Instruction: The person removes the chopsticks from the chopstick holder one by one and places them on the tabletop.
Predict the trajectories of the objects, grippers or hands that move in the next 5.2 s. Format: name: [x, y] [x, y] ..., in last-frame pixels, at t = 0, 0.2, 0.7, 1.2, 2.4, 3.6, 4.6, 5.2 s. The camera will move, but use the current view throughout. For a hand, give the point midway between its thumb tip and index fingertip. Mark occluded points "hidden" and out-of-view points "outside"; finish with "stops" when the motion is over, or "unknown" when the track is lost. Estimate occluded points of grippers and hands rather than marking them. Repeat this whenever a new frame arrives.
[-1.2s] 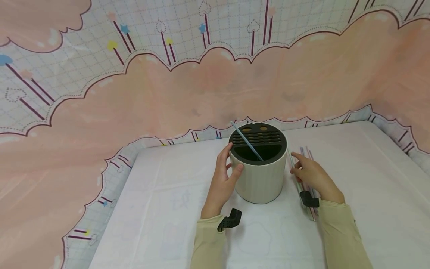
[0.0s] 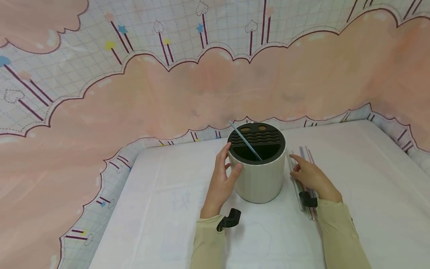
light blue chopstick: [249, 144] [249, 144] [249, 144] [249, 144] [249, 144] [249, 156] [254, 157] [262, 147]
pale green chopstick: [294, 180] [290, 182] [284, 184] stops
right hand: [286, 164] [284, 165] [279, 165] [284, 144] [260, 144] [249, 156] [253, 160] [258, 154]

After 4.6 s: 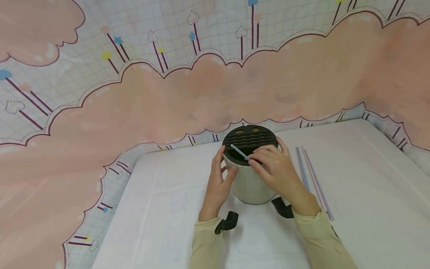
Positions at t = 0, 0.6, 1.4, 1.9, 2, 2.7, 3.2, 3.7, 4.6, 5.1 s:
light blue chopstick: [247, 158] [254, 148] [281, 141] [302, 133] [302, 133] [302, 133] [289, 132] [288, 133] [292, 134] [302, 136]
right hand: [245, 160] [250, 154] [270, 141] [288, 136] [289, 135] [287, 135] [272, 137] [271, 136] [279, 137] [294, 134]

